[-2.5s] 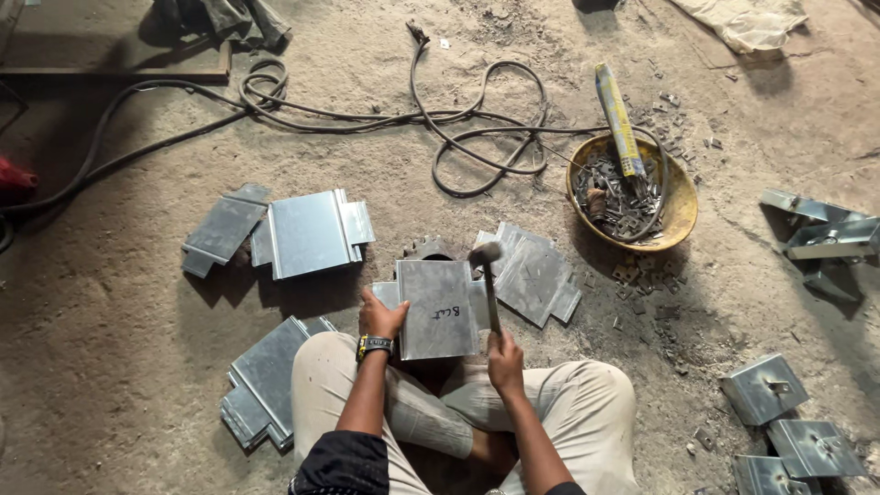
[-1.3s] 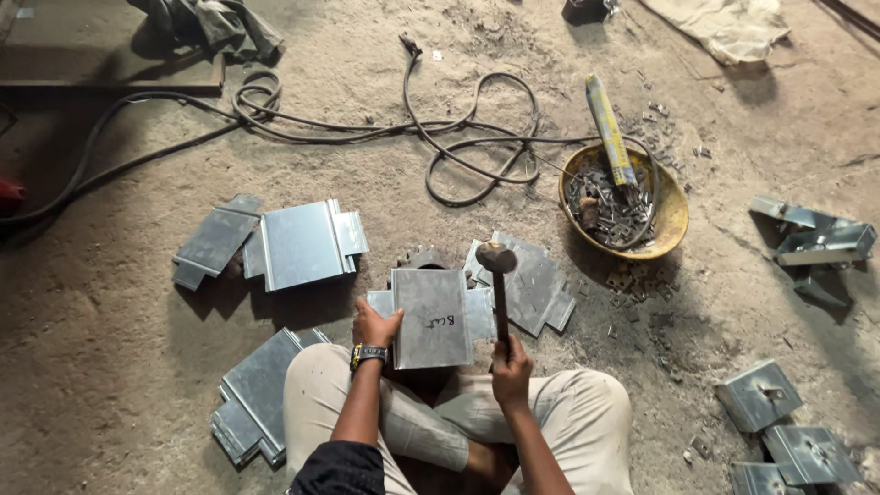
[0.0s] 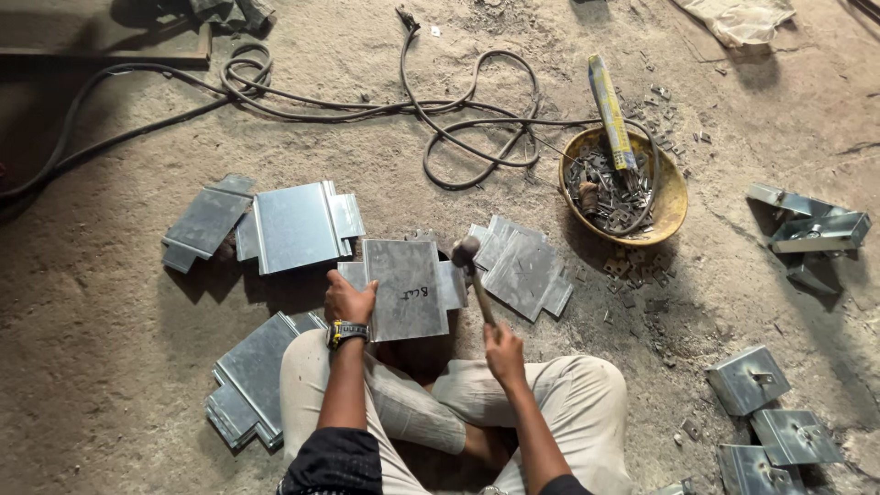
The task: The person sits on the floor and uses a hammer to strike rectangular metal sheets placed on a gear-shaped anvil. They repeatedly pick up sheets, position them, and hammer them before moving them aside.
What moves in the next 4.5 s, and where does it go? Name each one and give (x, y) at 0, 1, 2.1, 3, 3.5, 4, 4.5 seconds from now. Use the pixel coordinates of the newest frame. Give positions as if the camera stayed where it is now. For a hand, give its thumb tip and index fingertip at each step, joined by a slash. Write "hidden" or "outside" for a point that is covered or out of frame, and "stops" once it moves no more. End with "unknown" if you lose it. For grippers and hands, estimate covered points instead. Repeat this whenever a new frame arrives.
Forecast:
hammer with wooden handle: (476, 281) (481, 286) (499, 290) (491, 289) (477, 299) (487, 303) (491, 301)
right hand: (488, 333)/(486, 346) (488, 332)/(485, 348) (504, 343)/(496, 353) (495, 339)/(489, 342) (477, 323)/(479, 309) (490, 329)/(492, 311) (490, 331)/(491, 312)

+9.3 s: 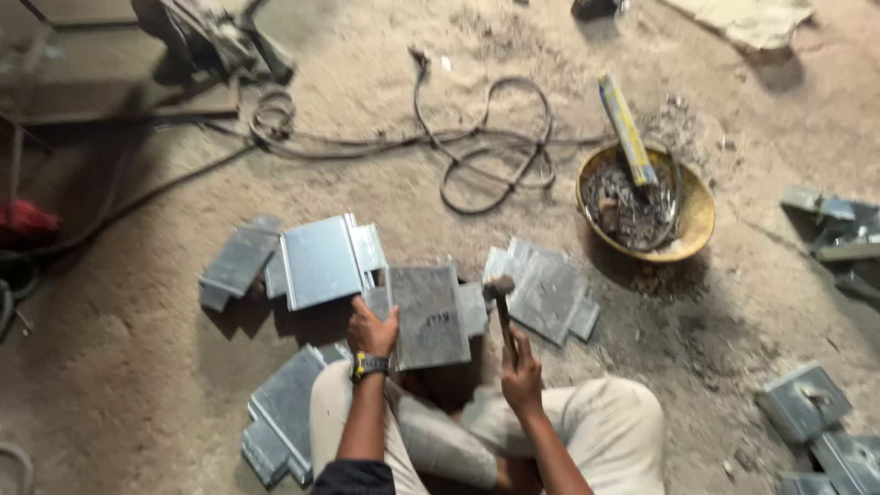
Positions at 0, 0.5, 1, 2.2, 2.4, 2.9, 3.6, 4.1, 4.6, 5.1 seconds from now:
hammer with wooden handle: (503, 313) (499, 318) (496, 318) (495, 323) (488, 324) (488, 325) (536, 327) (561, 334) (543, 334) (520, 305)
tabbed metal sheet with black handwriting: (428, 315) (422, 318) (424, 323) (437, 313) (437, 313) (433, 296) (432, 301) (443, 311) (432, 325) (452, 332)
left hand: (394, 307)/(360, 303) (391, 308)/(359, 305) (391, 312)/(360, 310) (409, 310)/(376, 310) (409, 307)/(376, 307) (403, 291)/(369, 291) (422, 333)/(410, 348) (474, 304)/(462, 262) (400, 312)/(371, 306) (419, 328)/(388, 316)
right hand: (503, 343)/(506, 322) (504, 345)/(505, 326) (502, 347)/(503, 324) (500, 354)/(501, 333) (494, 357)/(495, 333) (493, 358)/(493, 335) (538, 355)/(538, 341) (555, 354)/(562, 343) (541, 357)/(544, 344) (516, 339)/(521, 319)

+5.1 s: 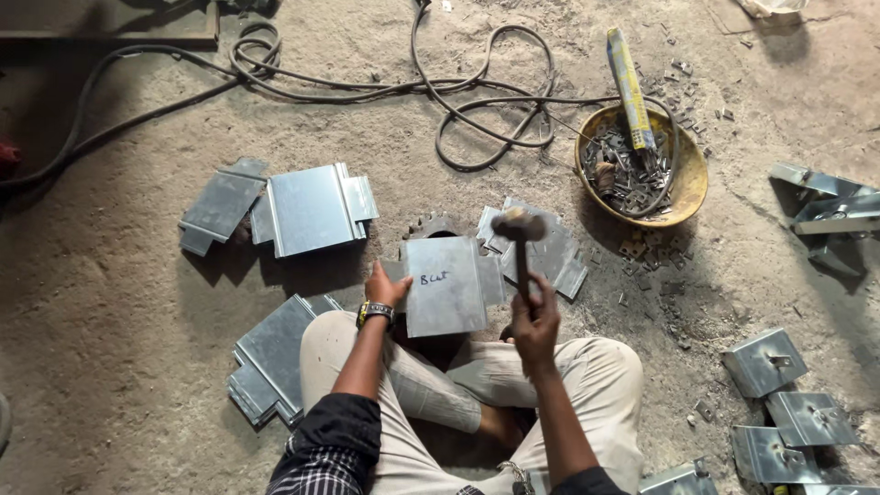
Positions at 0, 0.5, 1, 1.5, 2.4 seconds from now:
hammer with wooden handle: (521, 261) (600, 252) (667, 228) (520, 249) (624, 262)
right hand: (514, 295)/(521, 276) (550, 256)/(544, 265) (606, 267)/(592, 265) (515, 280)/(505, 298) (578, 292)/(562, 289)

